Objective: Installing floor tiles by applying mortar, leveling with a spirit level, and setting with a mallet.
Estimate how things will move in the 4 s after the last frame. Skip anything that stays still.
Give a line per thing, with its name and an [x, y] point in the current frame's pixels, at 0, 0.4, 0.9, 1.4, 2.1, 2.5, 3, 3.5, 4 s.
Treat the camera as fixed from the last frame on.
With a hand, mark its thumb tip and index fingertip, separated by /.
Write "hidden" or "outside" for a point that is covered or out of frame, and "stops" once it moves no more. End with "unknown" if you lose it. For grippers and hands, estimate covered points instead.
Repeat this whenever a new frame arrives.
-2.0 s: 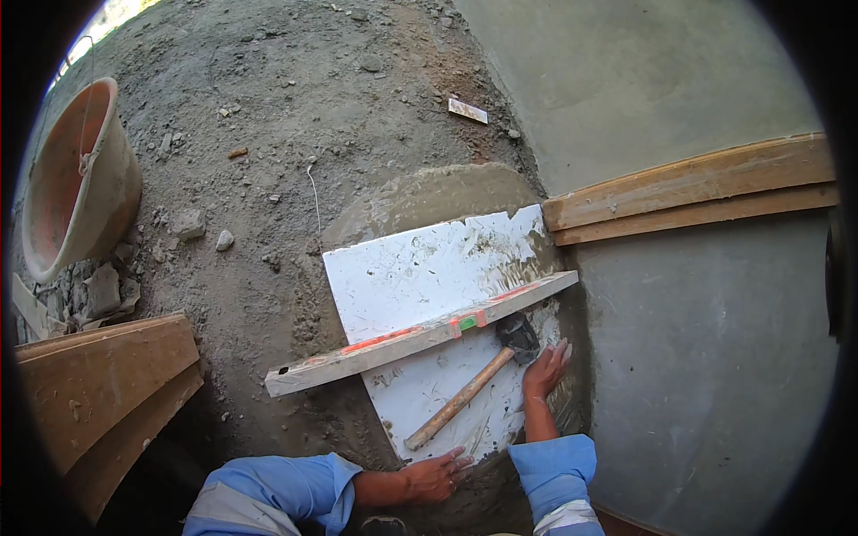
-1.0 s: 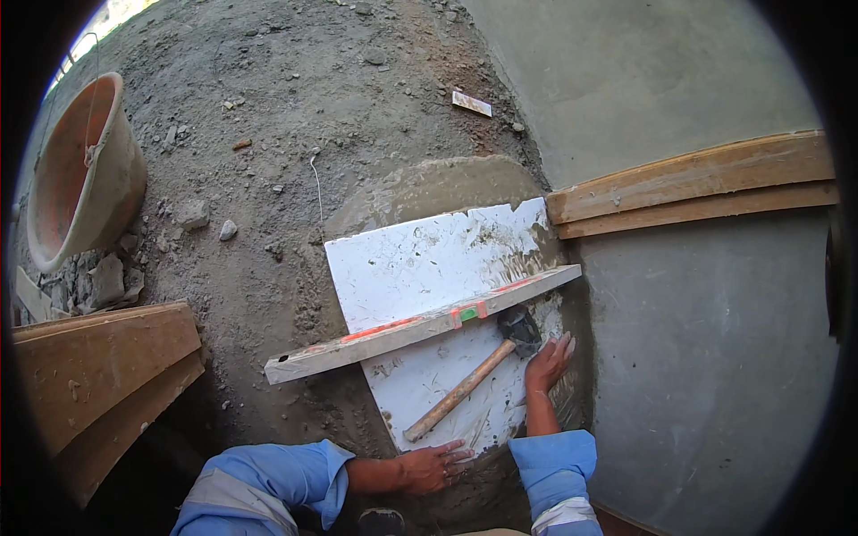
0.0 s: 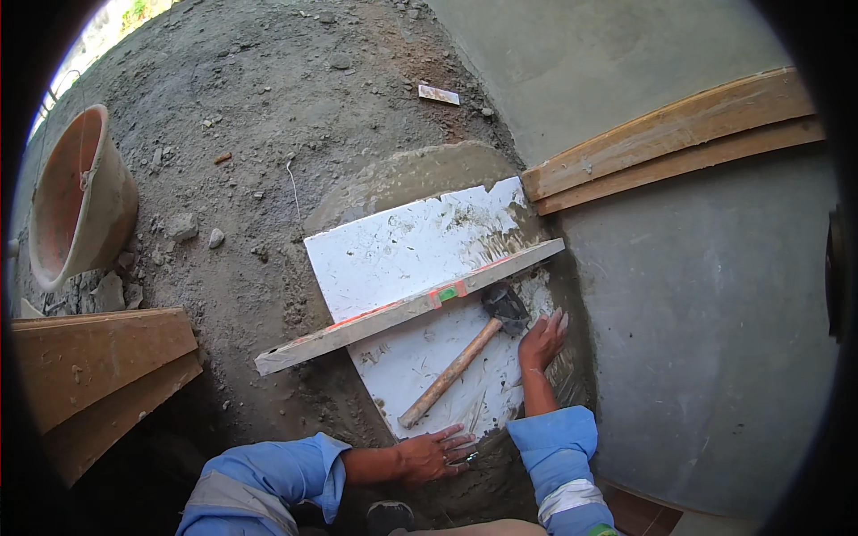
thin white guide string: [296, 201] [296, 201] [296, 201] [296, 201] [296, 201] [296, 201] [342, 415] [339, 400] [326, 398]
left hand: [442, 474]/[466, 464] [446, 471]/[464, 462] [437, 488]/[469, 463] [424, 415]/[435, 390] [281, 213]/[291, 206] [280, 219]/[293, 213] [295, 201]/[279, 194] [291, 194]/[270, 191] [289, 190]/[268, 199]
right hand: [542, 316]/[559, 309] [542, 314]/[558, 307] [541, 308]/[557, 302] [516, 363]/[528, 352] [491, 435]/[495, 420] [494, 430]/[495, 417] [430, 493]/[434, 484] [422, 511]/[426, 506] [411, 524]/[413, 518]

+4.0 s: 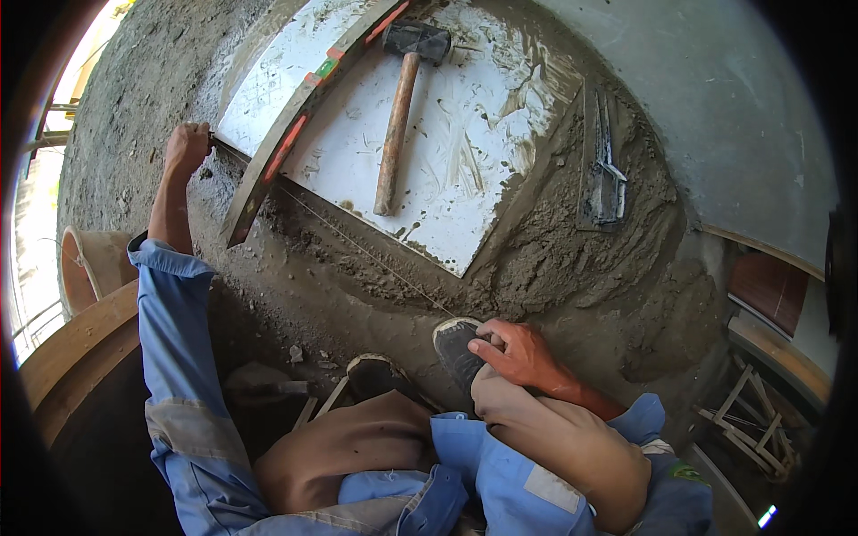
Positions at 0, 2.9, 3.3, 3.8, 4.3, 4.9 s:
thin white guide string: [355, 247] hidden [538, 269] [538, 269] [601, 326] [684, 415]
left hand: [206, 122]/[202, 142] [472, 367]/[482, 333] [633, 478]/[632, 460] [686, 463]/[684, 454] [693, 447]/[692, 440] [686, 414]/[685, 411]
right hand: [479, 342]/[487, 334] outside outside [630, 512]/[625, 511] [671, 455]/[667, 454] [683, 418]/[683, 418]

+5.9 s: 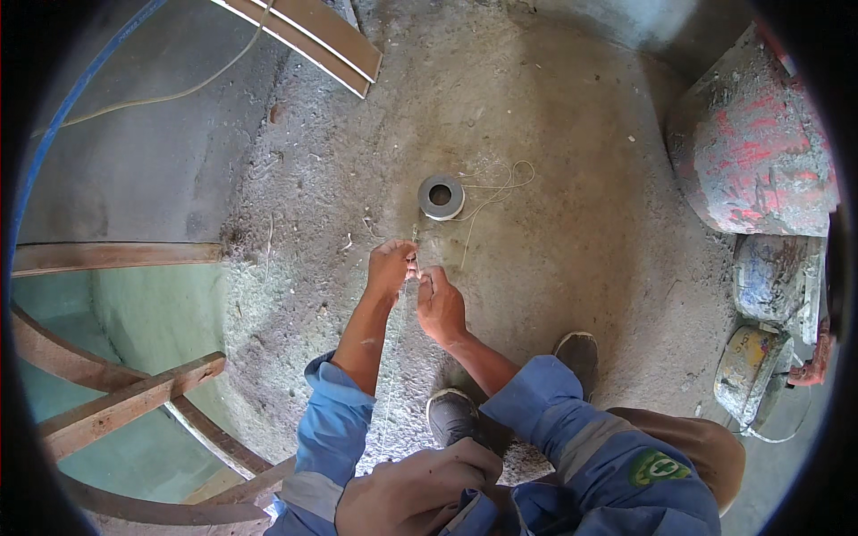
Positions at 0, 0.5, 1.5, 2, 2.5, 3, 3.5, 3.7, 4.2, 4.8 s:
thin white guide string: [414, 269] [414, 275] [415, 272] [413, 274] [413, 274] [413, 274] [413, 273] [411, 269] [420, 218] [439, 241]
left hand: [412, 244]/[416, 246] [414, 244]/[417, 246] [416, 241]/[418, 243] [414, 239]/[418, 241] [414, 237]/[417, 239] [414, 234]/[417, 236] [413, 234]/[417, 238] [405, 233]/[411, 234] [415, 229]/[420, 223] [419, 229]/[420, 222]
right hand: [422, 280]/[425, 278] [419, 287]/[418, 285] [419, 290]/[418, 286] [418, 294]/[418, 291] [415, 297]/[414, 291] [414, 298]/[413, 293] [416, 298]/[416, 293] [412, 297]/[414, 292] [407, 195]/[412, 198] [454, 263]/[454, 263]

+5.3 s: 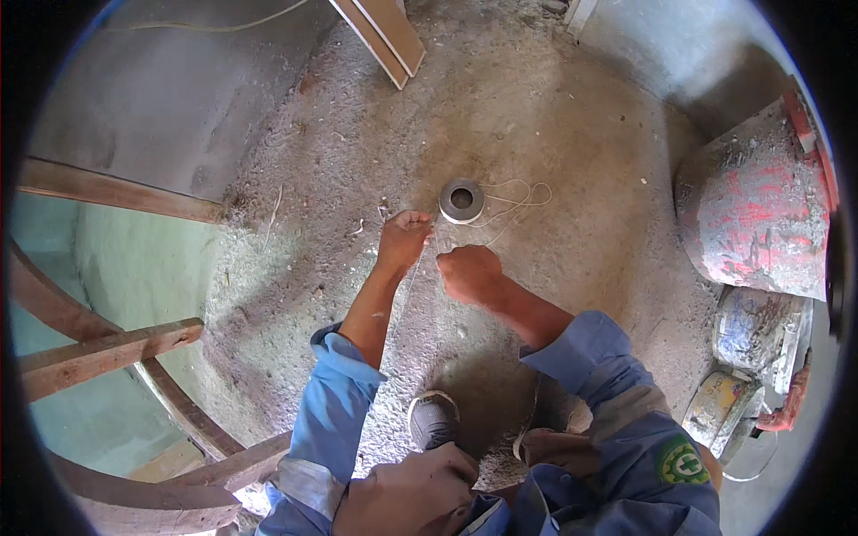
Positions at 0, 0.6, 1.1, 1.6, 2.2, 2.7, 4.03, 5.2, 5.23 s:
thin white guide string: [434, 247] [435, 218] [445, 238] [423, 244] [446, 213] [451, 235] [437, 233] [447, 244] [447, 244]
left hand: [429, 226]/[429, 217] [430, 232]/[430, 222] [428, 229]/[431, 226] [421, 228]/[425, 221] [447, 228]/[440, 224] [438, 231]/[433, 224] [436, 234]/[434, 222] [433, 242]/[432, 222] [433, 242]/[432, 222]
right hand: [449, 276]/[451, 275] [435, 192]/[434, 192] [469, 262]/[472, 261] [438, 274]/[436, 271] [450, 199]/[452, 197] [468, 244]/[468, 235] [445, 233]/[442, 235] [445, 273]/[457, 253] [447, 272]/[459, 251]

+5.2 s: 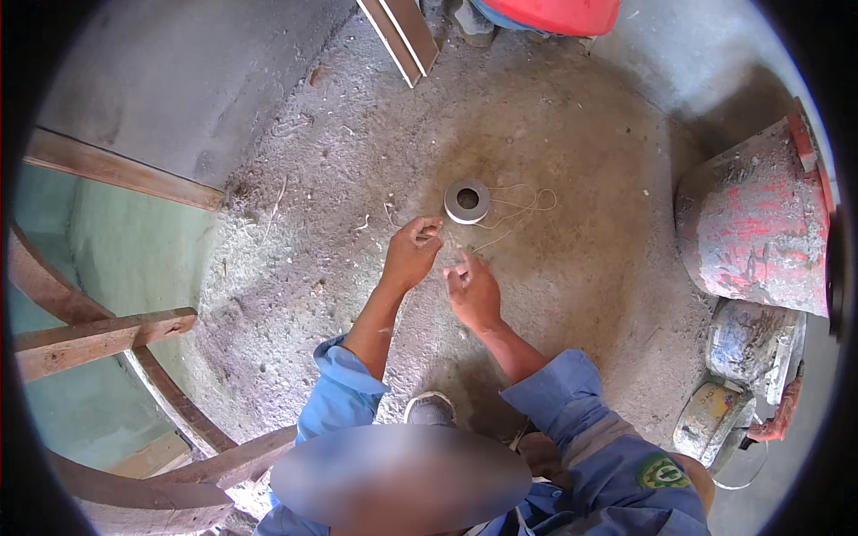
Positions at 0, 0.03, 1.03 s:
right hand: [448, 273]/[461, 254] [450, 272]/[464, 252] [467, 256]/[480, 234]

